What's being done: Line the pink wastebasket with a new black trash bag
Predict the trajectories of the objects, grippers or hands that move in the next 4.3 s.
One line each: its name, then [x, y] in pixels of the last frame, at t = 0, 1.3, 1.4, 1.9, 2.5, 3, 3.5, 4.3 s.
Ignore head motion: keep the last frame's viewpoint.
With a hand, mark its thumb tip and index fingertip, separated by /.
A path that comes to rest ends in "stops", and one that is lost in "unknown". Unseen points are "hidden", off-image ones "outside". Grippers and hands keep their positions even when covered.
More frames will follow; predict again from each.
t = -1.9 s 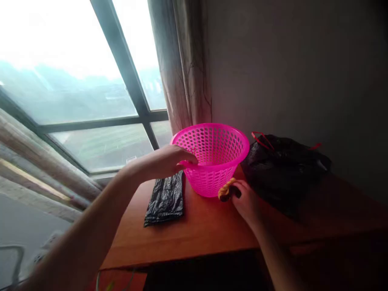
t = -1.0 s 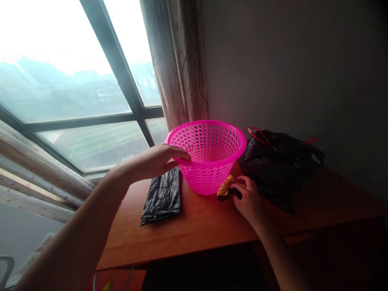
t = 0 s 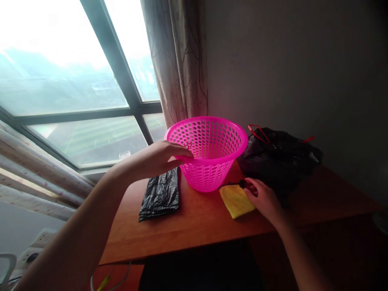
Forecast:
new black trash bag: [161, 194] [161, 194] [161, 194] [161, 194] [148, 200] [125, 200] [110, 194] [149, 223]
left hand: [186, 163]/[197, 161] [201, 157]/[212, 155] [201, 157]/[212, 155] [155, 186]/[157, 178] [137, 208]/[138, 197] [118, 210]/[127, 200] [136, 220]/[139, 211] [143, 213]/[141, 204]
right hand: [246, 187]/[243, 179] [245, 186]/[238, 181] [243, 186]/[237, 180] [215, 212]/[208, 203] [181, 196]/[171, 192] [156, 166]/[143, 160] [143, 162]/[158, 135] [155, 216]/[161, 194]

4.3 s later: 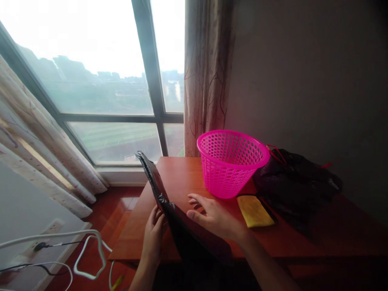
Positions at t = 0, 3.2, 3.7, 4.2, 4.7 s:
pink plastic wastebasket: [231, 162] [231, 162] [231, 162] [226, 165] [223, 166]
new black trash bag: [179, 220] [222, 136] [228, 145] [231, 145] [234, 141]
left hand: [168, 211]/[164, 204] [208, 114]/[207, 114] [212, 132]/[210, 130] [208, 138]/[206, 140] [219, 112]/[220, 120]
right hand: [188, 214]/[188, 196] [225, 134]/[218, 123] [236, 151]/[232, 152] [254, 142]/[251, 145] [230, 108]/[227, 125]

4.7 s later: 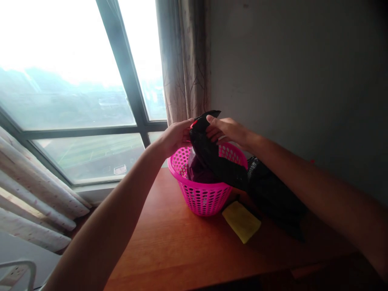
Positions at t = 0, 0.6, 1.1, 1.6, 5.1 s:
new black trash bag: [212, 154] [206, 149] [203, 158] [203, 155] [206, 172]
left hand: [196, 121]/[198, 130] [186, 128]/[186, 126] [157, 153]/[159, 149] [185, 160]/[184, 156] [192, 178]/[188, 187]
right hand: [207, 116]/[207, 134] [212, 123]/[211, 127] [250, 146]/[245, 146] [222, 156]/[216, 148] [209, 189]/[205, 184]

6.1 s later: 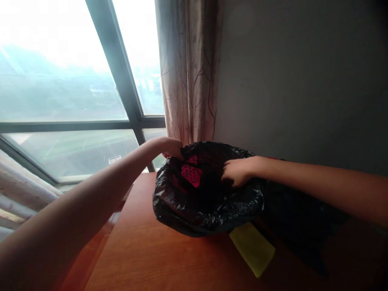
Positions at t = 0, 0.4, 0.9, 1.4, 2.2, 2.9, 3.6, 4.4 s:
pink plastic wastebasket: [207, 194] [207, 194] [207, 194] [207, 194] [207, 194] [207, 194] [221, 177] [234, 168]
new black trash bag: [209, 189] [210, 188] [209, 187] [212, 187] [208, 181] [209, 181] [222, 165] [236, 155]
left hand: [184, 162]/[179, 163] [193, 155]/[189, 141] [190, 145]/[183, 134] [153, 186]/[163, 167] [201, 226]/[203, 202] [143, 189]/[149, 170] [211, 211]/[196, 188] [222, 203]/[209, 186]
right hand: [233, 187]/[224, 187] [231, 160]/[218, 156] [239, 164]/[235, 154] [246, 166]/[237, 160] [213, 189]/[205, 181] [272, 173]/[259, 160] [241, 200]/[243, 184] [252, 245]/[244, 228]

